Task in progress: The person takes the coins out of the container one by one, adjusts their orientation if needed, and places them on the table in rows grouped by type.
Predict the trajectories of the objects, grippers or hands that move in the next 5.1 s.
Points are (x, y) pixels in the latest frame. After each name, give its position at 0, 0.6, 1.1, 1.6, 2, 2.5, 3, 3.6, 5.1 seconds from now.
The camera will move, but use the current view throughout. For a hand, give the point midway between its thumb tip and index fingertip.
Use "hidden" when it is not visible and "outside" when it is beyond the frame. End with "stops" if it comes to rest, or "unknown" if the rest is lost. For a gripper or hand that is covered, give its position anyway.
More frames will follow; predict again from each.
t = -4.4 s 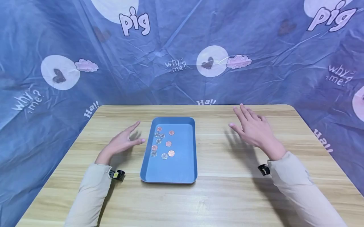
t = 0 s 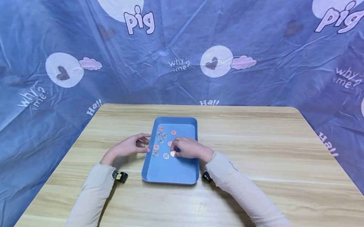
copper coin: (173, 154) (173, 154) (174, 149) (177, 141) (188, 133) (204, 128) (210, 129) (215, 131) (215, 132)
right hand: (176, 155) (176, 155) (176, 150) (180, 142) (191, 134) (208, 129) (216, 129) (220, 133) (219, 131)

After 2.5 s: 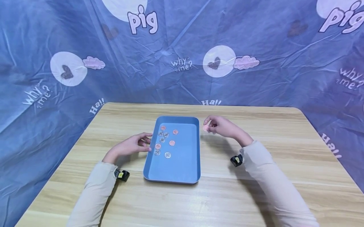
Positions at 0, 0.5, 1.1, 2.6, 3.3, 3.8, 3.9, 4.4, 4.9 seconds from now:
copper coin: (206, 128) (212, 128) (217, 131) stops
right hand: (210, 128) (218, 129) (222, 132) (221, 131) (225, 126) (221, 122) (219, 122) (209, 121) (197, 124)

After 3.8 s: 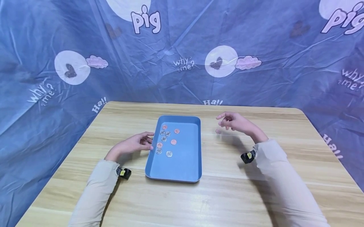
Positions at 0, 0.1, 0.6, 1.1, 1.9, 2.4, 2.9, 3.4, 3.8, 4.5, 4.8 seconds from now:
right hand: (223, 122) (220, 121) (210, 120) (199, 123) (178, 137) (170, 148) (169, 155) (171, 159) stops

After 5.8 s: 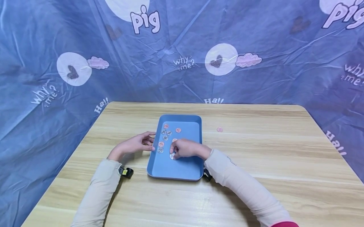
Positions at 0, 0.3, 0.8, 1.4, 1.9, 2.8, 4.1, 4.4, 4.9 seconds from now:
silver coin: (172, 156) (173, 157) (173, 157) (174, 157) (174, 156) (175, 150) (213, 130) (217, 133) (220, 136)
right hand: (175, 159) (176, 159) (176, 159) (177, 160) (177, 158) (180, 152) (218, 130) (222, 134) (224, 137)

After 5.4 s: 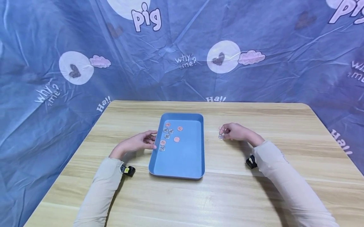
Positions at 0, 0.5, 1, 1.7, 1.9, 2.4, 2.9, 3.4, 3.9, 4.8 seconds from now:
right hand: (226, 138) (228, 135) (219, 126) (190, 124) (186, 127) (180, 130) (179, 136) (179, 139) stops

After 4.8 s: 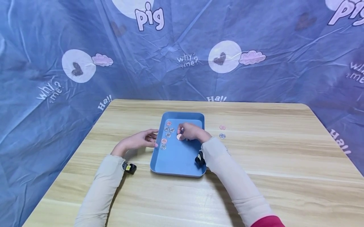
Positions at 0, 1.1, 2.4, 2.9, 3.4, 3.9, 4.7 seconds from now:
copper coin: (179, 137) (178, 123) (211, 129) (223, 138) (231, 136) (234, 128) (232, 128)
right hand: (182, 138) (181, 123) (216, 129) (228, 139) (236, 137) (239, 130) (236, 128)

